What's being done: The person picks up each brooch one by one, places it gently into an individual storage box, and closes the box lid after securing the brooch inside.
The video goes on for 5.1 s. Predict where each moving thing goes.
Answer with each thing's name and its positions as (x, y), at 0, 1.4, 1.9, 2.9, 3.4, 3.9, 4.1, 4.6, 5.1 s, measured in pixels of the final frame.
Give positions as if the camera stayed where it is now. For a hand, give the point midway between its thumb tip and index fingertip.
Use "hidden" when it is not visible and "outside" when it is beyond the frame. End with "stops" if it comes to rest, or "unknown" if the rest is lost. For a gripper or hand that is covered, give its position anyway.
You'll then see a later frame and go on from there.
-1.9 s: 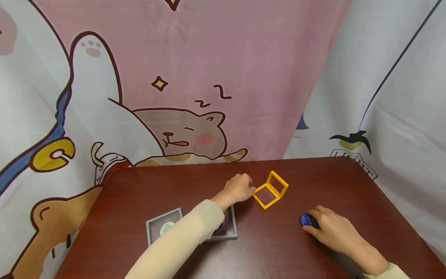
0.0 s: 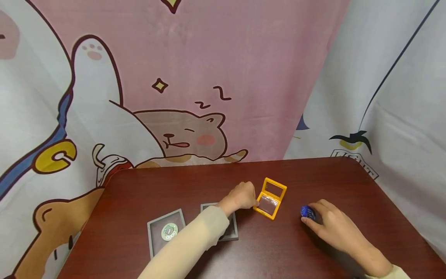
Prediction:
yellow hinged storage box: (270, 198) (272, 209) (273, 210) (272, 210) (273, 210) (273, 210) (273, 210) (273, 211) (274, 215)
round blue brooch: (308, 213) (293, 210) (284, 211) (273, 217) stops
left hand: (261, 205) (265, 223) (267, 226) stops
right hand: (310, 215) (296, 212) (287, 214) (277, 219) (282, 213) (288, 197) (287, 195) (285, 198) (288, 204)

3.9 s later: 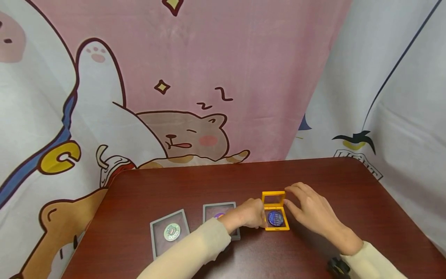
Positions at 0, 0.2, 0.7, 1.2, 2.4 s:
right hand: (290, 198) (289, 196) (288, 198) (290, 205) (292, 223)

